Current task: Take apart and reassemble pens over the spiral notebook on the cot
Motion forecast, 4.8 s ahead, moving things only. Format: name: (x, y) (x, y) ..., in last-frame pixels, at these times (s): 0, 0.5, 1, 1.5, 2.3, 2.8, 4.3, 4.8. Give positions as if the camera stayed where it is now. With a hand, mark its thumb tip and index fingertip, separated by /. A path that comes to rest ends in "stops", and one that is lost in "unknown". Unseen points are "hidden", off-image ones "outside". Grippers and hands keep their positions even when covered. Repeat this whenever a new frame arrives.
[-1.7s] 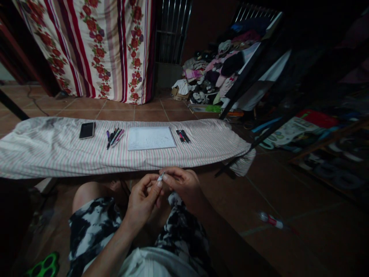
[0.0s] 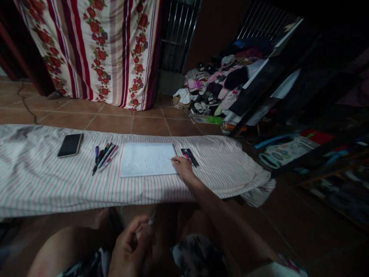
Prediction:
black and white patterned pen: (150, 223) (148, 217) (152, 249) outside outside outside outside outside
small clear pen tip cone: hidden hidden (167, 194) outside outside outside outside outside
left hand: (153, 226)/(153, 225) (151, 216)/(152, 218) (156, 259)/(154, 245) outside outside outside outside outside
right hand: (175, 163)/(171, 161) (169, 159)/(168, 159) (169, 193)/(168, 186) outside/(173, 253) outside/(176, 268) outside outside outside

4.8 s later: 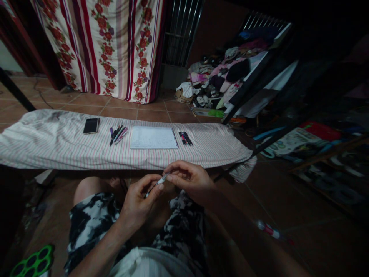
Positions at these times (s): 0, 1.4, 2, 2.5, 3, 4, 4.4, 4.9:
small clear pen tip cone: (165, 176) (164, 177) (164, 180) (164, 183) (165, 182) (166, 185) stops
left hand: (163, 184)/(164, 180) (159, 185)/(161, 183) (161, 190)/(164, 185) (160, 189)/(163, 185) (160, 190)/(163, 186) (161, 190)/(164, 186) stops
right hand: (166, 176)/(164, 173) (167, 178)/(160, 169) (164, 179)/(167, 185) (167, 180)/(161, 181) (163, 185)/(162, 182) (168, 183)/(164, 183) stops

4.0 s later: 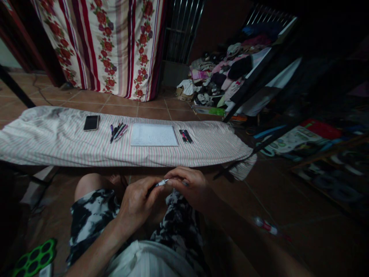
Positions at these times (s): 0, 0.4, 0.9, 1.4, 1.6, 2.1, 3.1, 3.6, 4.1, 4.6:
left hand: (162, 186)/(165, 183) (162, 186)/(165, 184) (162, 187)/(165, 185) (163, 187)/(164, 186) (162, 187)/(163, 187) (163, 188)/(163, 187) (163, 189)/(164, 189) (163, 188)/(164, 187) (164, 189)/(163, 189) (165, 189)/(163, 191)
right hand: (168, 179)/(164, 179) (168, 179)/(167, 182) (168, 181)/(166, 181) (166, 182)/(166, 183) (166, 183)/(165, 182) (167, 183)/(166, 183) (167, 184)/(167, 185) (168, 183)/(166, 183) (168, 183)/(167, 184) (168, 185)/(168, 186)

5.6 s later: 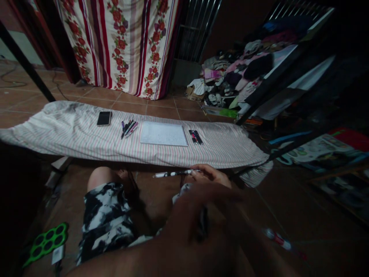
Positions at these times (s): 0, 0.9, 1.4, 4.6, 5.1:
black and white patterned pen: (175, 174) (172, 171) (185, 168) (184, 180) (182, 181)
right hand: (192, 172)/(191, 170) (192, 168)/(193, 167) (206, 160)/(204, 161) (192, 169)/(183, 160) (190, 170)/(182, 161)

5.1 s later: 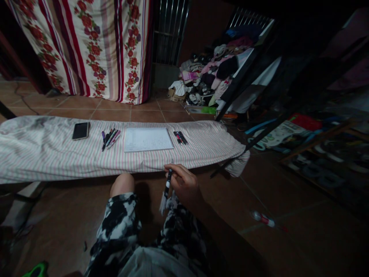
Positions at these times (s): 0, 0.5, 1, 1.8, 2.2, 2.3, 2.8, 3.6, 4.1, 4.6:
black and white patterned pen: (167, 189) (171, 183) (200, 144) (187, 144) (184, 145) stops
right hand: (173, 175)/(164, 168) (174, 172)/(168, 163) (189, 141)/(186, 137) (178, 142)/(177, 144) stops

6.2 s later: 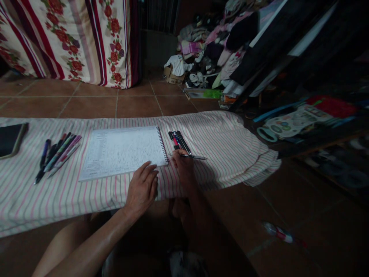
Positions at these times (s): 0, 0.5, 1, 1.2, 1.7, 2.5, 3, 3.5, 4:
black and white patterned pen: (190, 156) (182, 155) (182, 157) (182, 157) (183, 157) (206, 150) (210, 133) stops
right hand: (174, 152)/(174, 155) (169, 155)/(168, 159) (169, 155)/(168, 159) (169, 156)/(168, 159) (169, 156)/(169, 159) (190, 149)/(190, 145) (210, 142)/(209, 139) (212, 142)/(211, 140) (211, 142)/(212, 141)

